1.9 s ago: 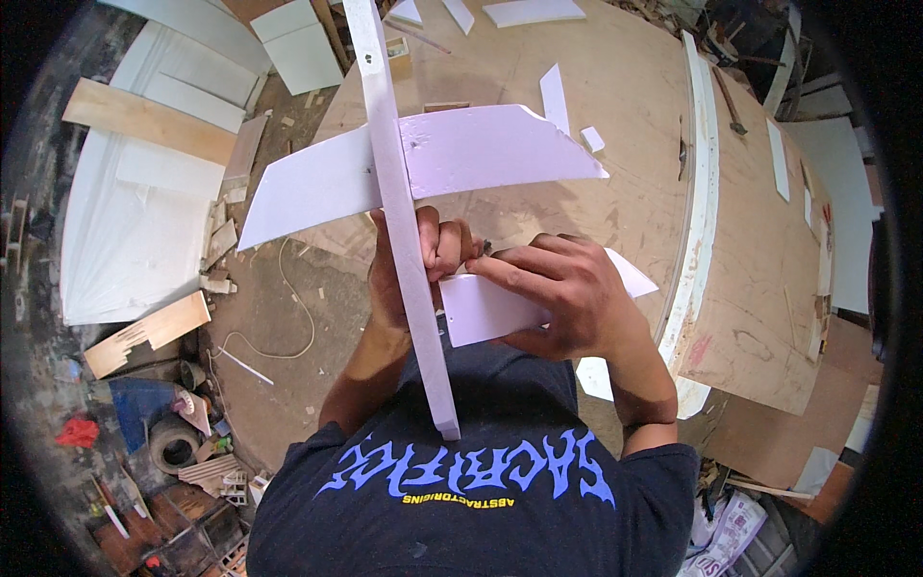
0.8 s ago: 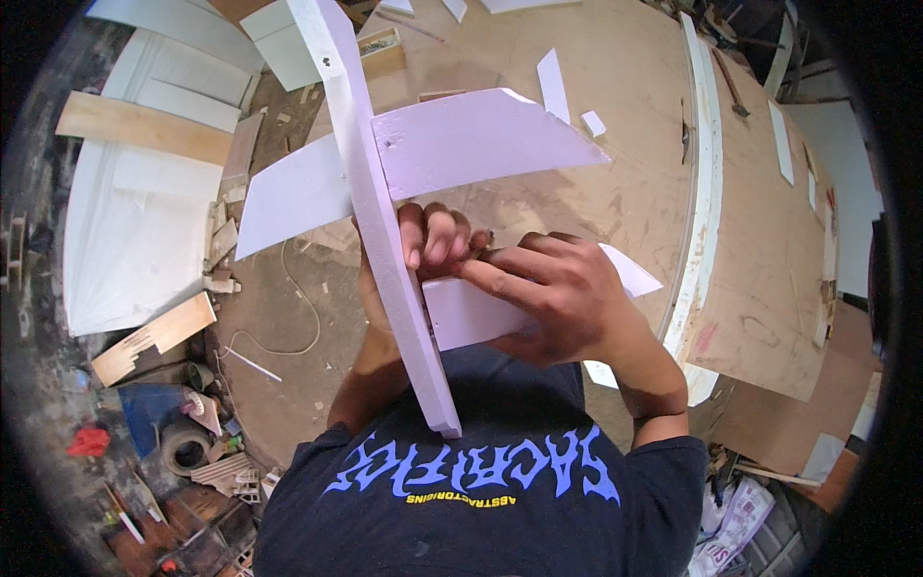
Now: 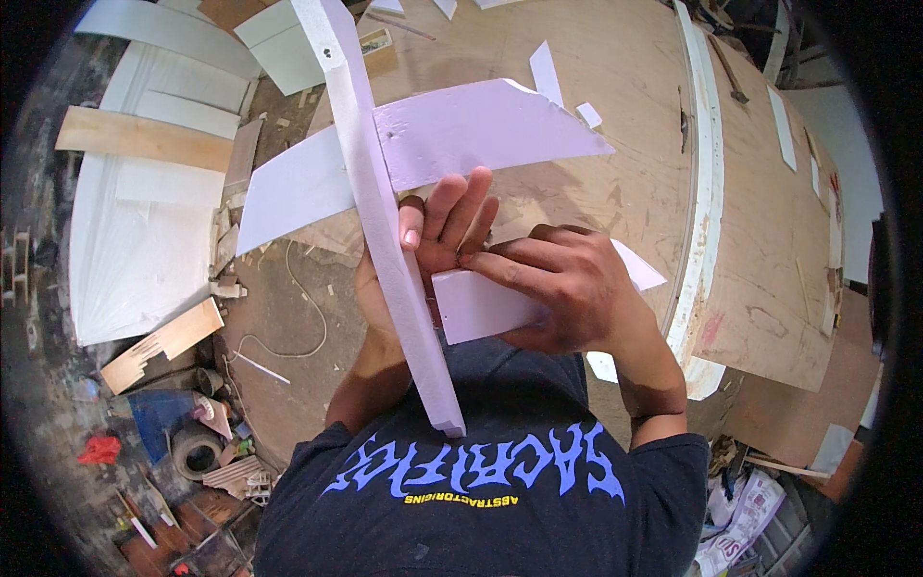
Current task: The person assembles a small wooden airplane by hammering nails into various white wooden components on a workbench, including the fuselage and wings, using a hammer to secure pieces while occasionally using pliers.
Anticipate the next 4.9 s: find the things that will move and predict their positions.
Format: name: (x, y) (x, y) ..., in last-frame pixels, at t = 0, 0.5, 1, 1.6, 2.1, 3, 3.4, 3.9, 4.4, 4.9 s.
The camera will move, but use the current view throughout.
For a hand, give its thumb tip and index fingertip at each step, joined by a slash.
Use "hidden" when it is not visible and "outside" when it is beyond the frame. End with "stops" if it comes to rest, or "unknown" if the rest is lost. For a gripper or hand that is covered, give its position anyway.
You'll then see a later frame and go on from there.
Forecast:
white wooden airplane fuselage with attached wings: (375, 205) (380, 211) (375, 213) (361, 218) (348, 221) (395, 195) (396, 195) (414, 196) stops
white tapered wooden wing piece: (534, 294) (536, 297) (533, 305) (526, 308) (514, 305) (539, 299) (539, 297) (550, 290) stops
left hand: (365, 218)/(404, 257) (374, 224)/(409, 264) (365, 238)/(409, 281) (369, 262)/(393, 286) (365, 268)/(387, 287) (427, 290)/(428, 256) (427, 291)/(429, 264) (438, 288)/(442, 266) (434, 284)/(439, 262) (441, 287)/(447, 269)
right hand: (515, 326)/(478, 263) (514, 336)/(472, 264) (511, 346)/(472, 275) (499, 349)/(454, 277) (492, 349)/(442, 277) (510, 326)/(472, 259) (517, 337)/(476, 260) (539, 331)/(491, 249) (528, 332)/(478, 252) (533, 332)/(482, 256)

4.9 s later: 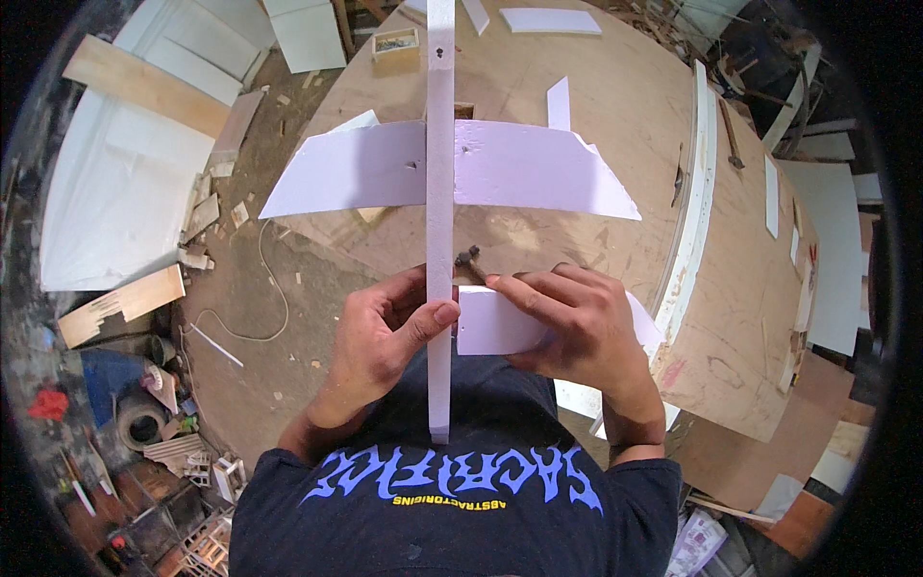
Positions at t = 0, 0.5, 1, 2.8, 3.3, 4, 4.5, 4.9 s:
white wooden airplane fuselage with attached wings: (440, 209) (436, 211) (424, 209) (460, 156) (432, 136) (379, 131) (387, 119) (390, 116)
white tapered wooden wing piece: (545, 320) (543, 320) (527, 315) (537, 269) (509, 246) (459, 237) (466, 224) (467, 216)
left hand: (455, 303)/(454, 285) (450, 303)/(449, 282) (438, 293)/(440, 278) (443, 214)/(466, 220) (414, 201)/(439, 201) (365, 225)/(392, 203) (370, 217)/(395, 189) (373, 212)/(399, 182)
right hand: (523, 356)/(493, 279) (515, 356)/(481, 278) (499, 351)/(469, 274) (492, 279)/(495, 216) (464, 256)/(462, 198) (422, 256)/(409, 193) (431, 240)/(412, 181) (434, 237)/(416, 177)

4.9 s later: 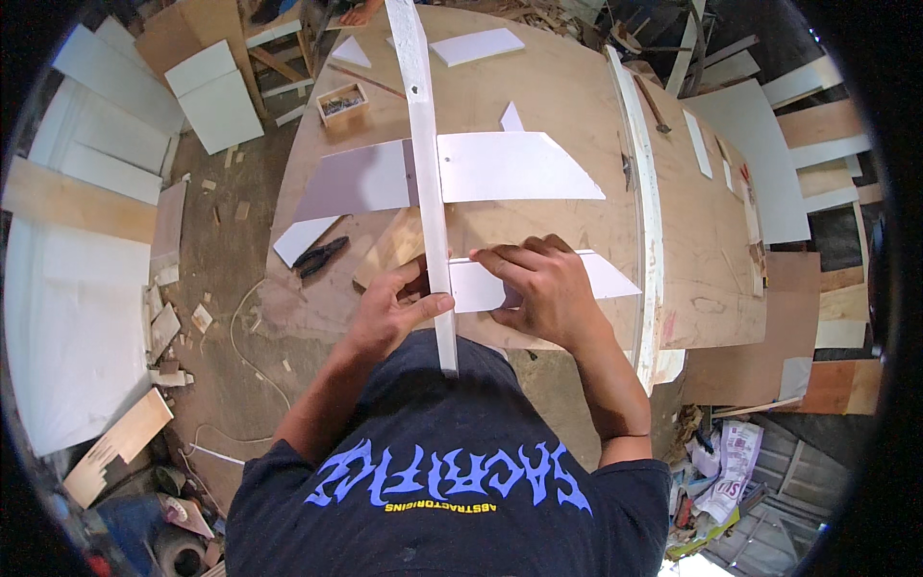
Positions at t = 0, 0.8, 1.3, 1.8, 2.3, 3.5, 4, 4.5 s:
white wooden airplane fuselage with attached wings: (430, 199) (432, 201) (443, 191) (437, 212) (424, 220) (401, 250) (424, 262) (417, 273)
white tapered wooden wing piece: (538, 280) (533, 282) (526, 270) (507, 276) (521, 296) (528, 328) (520, 342) (506, 343)
left hand: (455, 302)/(451, 262) (453, 302)/(454, 269) (455, 281)/(450, 253) (435, 269)/(447, 250) (424, 303)/(430, 266) (438, 385)/(422, 303) (452, 375)/(435, 320) (453, 397)/(426, 327)
right hand: (507, 304)/(482, 257) (497, 312)/(477, 258) (493, 296)/(476, 245) (478, 304)/(465, 249) (489, 325)/(468, 268) (497, 369)/(470, 309) (484, 373)/(467, 319) (479, 386)/(462, 328)

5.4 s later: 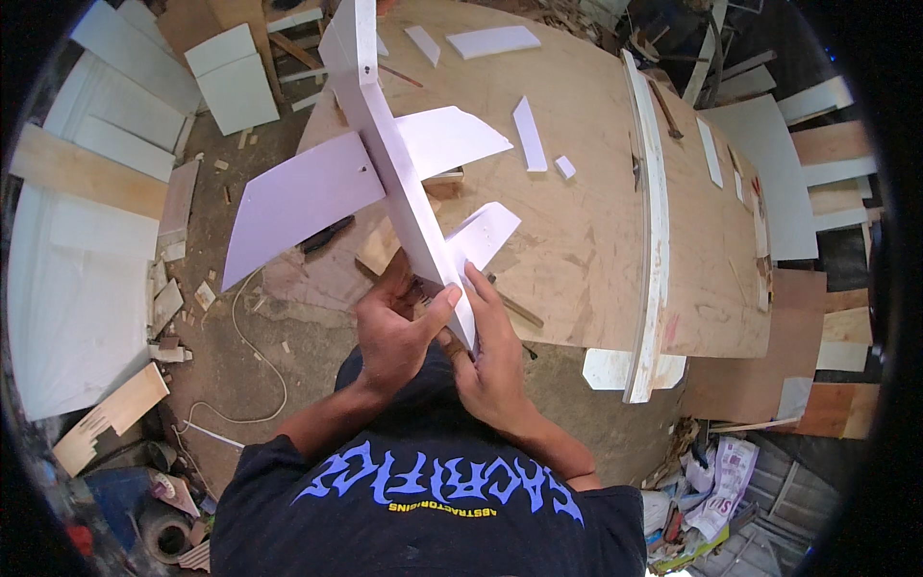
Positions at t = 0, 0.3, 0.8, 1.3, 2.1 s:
white wooden airplane fuselage with attached wings: (405, 195) (404, 178) (417, 155) (435, 171) (433, 234)
white tapered wooden wing piece: (480, 238) (453, 221) (432, 235) (413, 249) (418, 316)
left hand: (452, 293)/(430, 244) (424, 276)/(413, 232) (419, 263)/(416, 214) (434, 271)/(415, 221) (444, 331)/(418, 292)
right hand: (442, 334)/(458, 277) (440, 306)/(446, 277) (454, 264)/(441, 253) (469, 274)/(447, 260) (473, 337)/(460, 308)

